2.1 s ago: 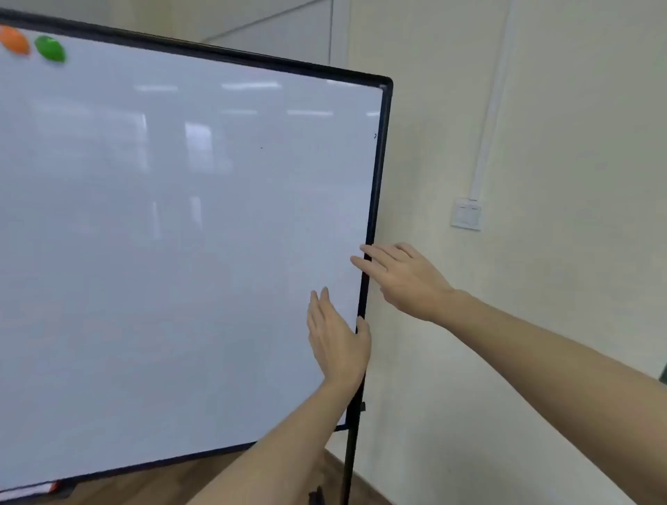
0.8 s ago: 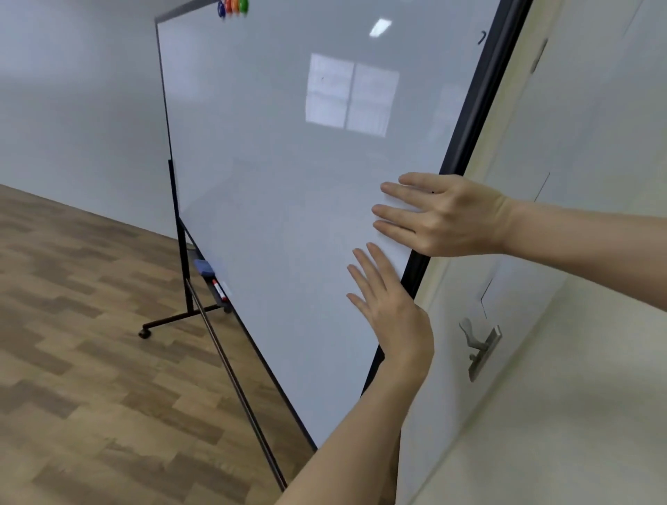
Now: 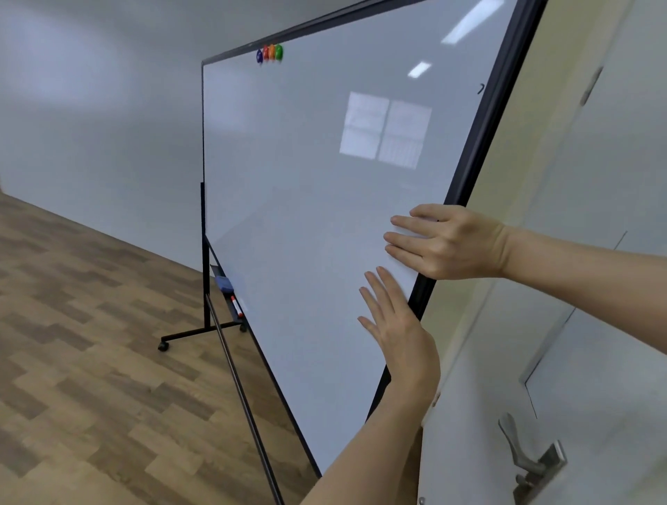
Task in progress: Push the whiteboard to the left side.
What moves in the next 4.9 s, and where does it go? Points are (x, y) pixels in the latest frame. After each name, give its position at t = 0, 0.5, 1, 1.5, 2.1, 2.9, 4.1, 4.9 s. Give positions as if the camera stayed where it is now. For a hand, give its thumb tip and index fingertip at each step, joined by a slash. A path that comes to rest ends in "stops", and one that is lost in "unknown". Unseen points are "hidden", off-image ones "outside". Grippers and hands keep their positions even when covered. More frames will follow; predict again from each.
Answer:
rolling whiteboard: (297, 219) (299, 211) (304, 197) (307, 191) (316, 191) (311, 186) (236, 159) (186, 146)
left hand: (389, 342)/(375, 274) (373, 285)/(365, 233) (367, 242)/(365, 203) (370, 232)/(362, 196) (388, 228)/(382, 193) (399, 215)/(397, 186) (304, 182)/(297, 161) (243, 161)/(237, 143)
right hand: (401, 240)/(406, 248) (382, 208)/(391, 215) (375, 186)/(382, 192) (375, 179)/(381, 184) (395, 177)/(393, 183) (404, 174)/(404, 179) (307, 146)/(310, 152) (246, 129)/(249, 136)

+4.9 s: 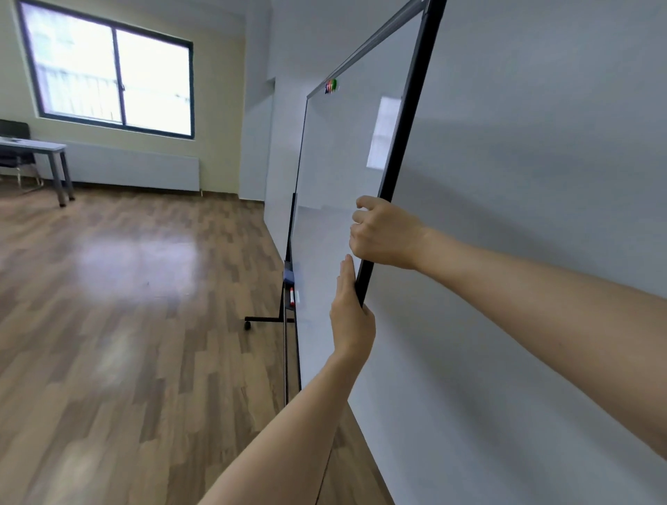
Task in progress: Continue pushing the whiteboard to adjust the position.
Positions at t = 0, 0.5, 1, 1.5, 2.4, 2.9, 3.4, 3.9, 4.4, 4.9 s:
rolling whiteboard: (325, 219) (296, 182) (293, 171) (297, 159) (290, 149) (283, 145) (276, 140) (265, 137) (258, 136) (252, 133)
left hand: (349, 312)/(347, 254) (326, 249)/(324, 210) (316, 219)/(314, 189) (316, 196)/(314, 174) (305, 176)/(302, 160) (294, 169)/(292, 154) (285, 162)/(283, 150) (276, 157)/(274, 146) (269, 154)/(267, 143) (262, 150)/(260, 140)
right hand: (384, 218)/(389, 243) (348, 182)/(347, 197) (334, 169)/(333, 179) (331, 161)/(330, 167) (317, 151)/(315, 155) (304, 146)/(303, 151) (292, 141)/(289, 143) (284, 139)/(284, 143) (277, 138)/(275, 140) (270, 135)/(268, 138)

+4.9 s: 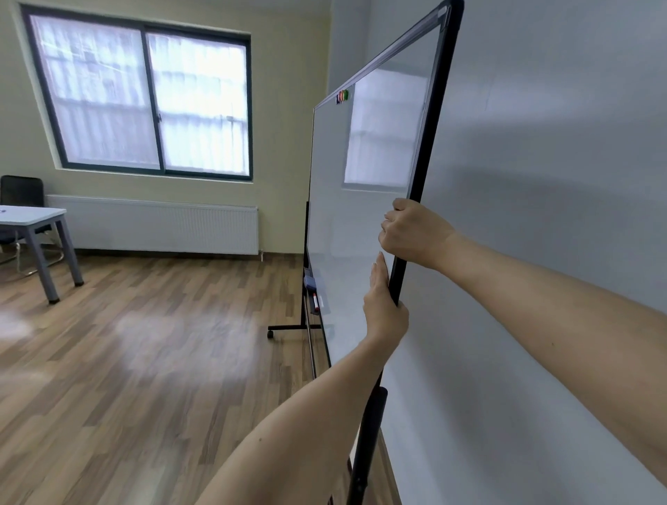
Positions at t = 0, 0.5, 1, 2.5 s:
rolling whiteboard: (342, 224) (300, 203) (273, 190) (298, 187)
left hand: (387, 311)/(379, 254) (342, 275)/(338, 229) (307, 254)/(305, 214) (327, 239)/(323, 207)
right hand: (435, 234)/(427, 251) (371, 204)/(366, 219) (329, 190)/(323, 203) (352, 189)/(345, 200)

